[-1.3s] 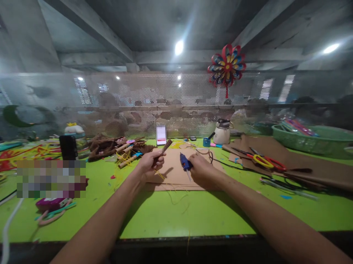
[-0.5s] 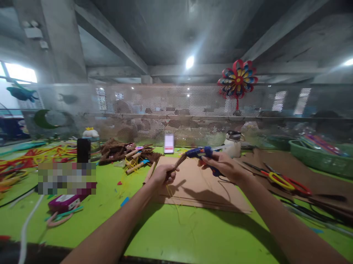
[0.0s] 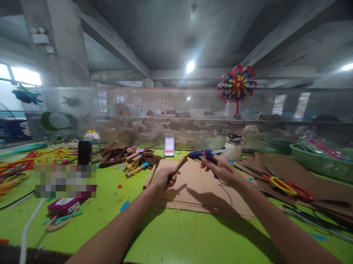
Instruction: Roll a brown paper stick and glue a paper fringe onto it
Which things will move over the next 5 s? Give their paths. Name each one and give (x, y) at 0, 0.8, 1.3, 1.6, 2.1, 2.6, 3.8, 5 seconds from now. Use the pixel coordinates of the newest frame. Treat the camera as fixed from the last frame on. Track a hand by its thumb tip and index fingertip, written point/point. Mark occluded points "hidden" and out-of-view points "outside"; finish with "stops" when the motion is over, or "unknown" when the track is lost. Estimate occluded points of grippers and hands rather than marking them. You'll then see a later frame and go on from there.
blue hot glue gun: (202, 155) (199, 159) (201, 156) (200, 156) (198, 160) (198, 160) (199, 159) (201, 158)
right hand: (204, 160)/(204, 166) (201, 165)/(202, 171) (203, 160)/(205, 169) (202, 162)/(204, 170) (199, 165)/(201, 174) (199, 167)/(202, 175) (202, 164)/(204, 174) (202, 162)/(205, 172)

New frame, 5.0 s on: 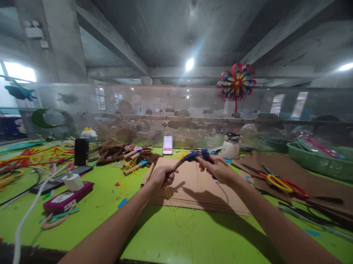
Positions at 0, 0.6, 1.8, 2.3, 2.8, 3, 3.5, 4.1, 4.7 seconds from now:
brown rolled paper sticks with yellow string: (174, 168) (175, 168) (178, 167) (183, 166) (190, 168) (192, 167) (191, 170) (192, 172) (189, 172)
blue hot glue gun: (198, 155) (201, 154) (204, 164) (198, 178) stops
left hand: (174, 168)/(177, 171) (175, 168)/(177, 172) (177, 169)/(178, 174) (184, 169)/(184, 176) (191, 174)/(190, 181) (192, 175)/(192, 180) (192, 176)/(193, 180) (192, 179)/(193, 183) (187, 176)/(189, 180)
right hand: (200, 160)/(203, 170) (202, 157)/(205, 168) (205, 168)/(204, 166) (191, 172)/(188, 169) (187, 168)/(189, 170) (191, 164)/(191, 170) (197, 158)/(200, 167) (198, 160)/(202, 169) (201, 157)/(200, 166)

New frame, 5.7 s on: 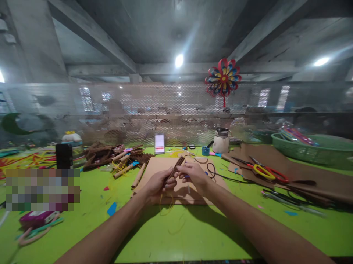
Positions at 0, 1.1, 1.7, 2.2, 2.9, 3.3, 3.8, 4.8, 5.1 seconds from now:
brown rolled paper sticks with yellow string: (175, 169) (173, 179) (174, 177) (170, 177) (165, 175) (165, 176) stops
blue hot glue gun: (188, 176) (188, 176) (188, 176) (188, 173) (184, 160) (182, 162) (180, 164) (184, 162) (180, 166)
left hand: (174, 168)/(176, 177) (176, 172)/(181, 180) (176, 175)/(178, 181) (172, 172)/(174, 178) (165, 171)/(168, 176) stops
right hand: (177, 168)/(179, 173) (179, 167)/(179, 172) (183, 163)/(181, 167) (196, 178)/(193, 174) (187, 165)/(189, 172) (184, 167)/(188, 174) (183, 169)/(187, 175) (185, 166)/(192, 174) (182, 170)/(189, 178)

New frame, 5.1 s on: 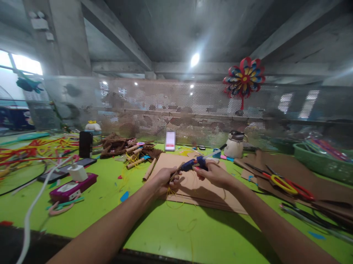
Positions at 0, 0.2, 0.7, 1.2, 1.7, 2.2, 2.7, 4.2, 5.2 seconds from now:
brown rolled paper sticks with yellow string: (175, 174) (176, 174) (175, 174) (177, 172) (176, 173) (176, 173) (176, 173) hidden (186, 178)
blue hot glue gun: (194, 164) (195, 162) (194, 163) (201, 157) (197, 161) (197, 161) (199, 160) hidden hidden
left hand: (178, 169)/(180, 173) (178, 169)/(180, 173) (178, 169)/(180, 173) (177, 170)/(179, 173) (178, 169)/(179, 173) (178, 169)/(179, 173) (178, 169)/(179, 174) (181, 167)/(180, 173) (193, 175)/(192, 182)
right hand: (195, 168)/(201, 177) (196, 167)/(202, 176) (195, 169)/(201, 177) (201, 161)/(205, 170) (197, 165)/(202, 174) stops

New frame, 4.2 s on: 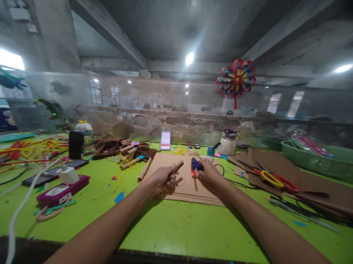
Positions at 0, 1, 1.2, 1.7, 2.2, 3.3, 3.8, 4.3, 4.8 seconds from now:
left hand: (176, 166)/(176, 172) (189, 174)/(187, 181) (188, 174)/(186, 181) (189, 176)/(189, 180) (185, 174)/(185, 181) (186, 173)/(186, 178) (187, 172)/(189, 182) (188, 173)/(185, 180) (187, 173)/(188, 181)

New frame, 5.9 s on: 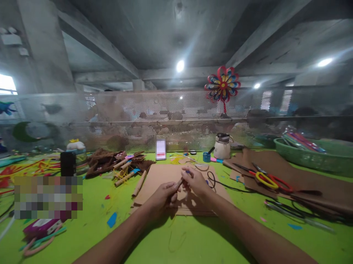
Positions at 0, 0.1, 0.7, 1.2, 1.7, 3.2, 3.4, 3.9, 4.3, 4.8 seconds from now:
brown rolled paper sticks with yellow string: (178, 185) (177, 185) (175, 192) (177, 191) (177, 183) (178, 189) (176, 184) (174, 182) (177, 180) (174, 182)
left hand: (179, 185)/(178, 191) (178, 185)/(178, 191) (181, 188)/(181, 195) (182, 188)/(183, 195) (175, 183)/(181, 189) (185, 192)/(183, 193) (183, 189)/(184, 189) (181, 185)/(183, 186) (180, 185)/(184, 187) (178, 183)/(179, 186)
right hand: (181, 173)/(181, 169) (181, 175)/(181, 169) (180, 181)/(181, 170) (179, 182)/(182, 168) (187, 167)/(182, 169) (180, 175)/(186, 184) (183, 171)/(184, 180) (177, 187)/(176, 183) (182, 186)/(181, 183) (192, 172)/(192, 168)

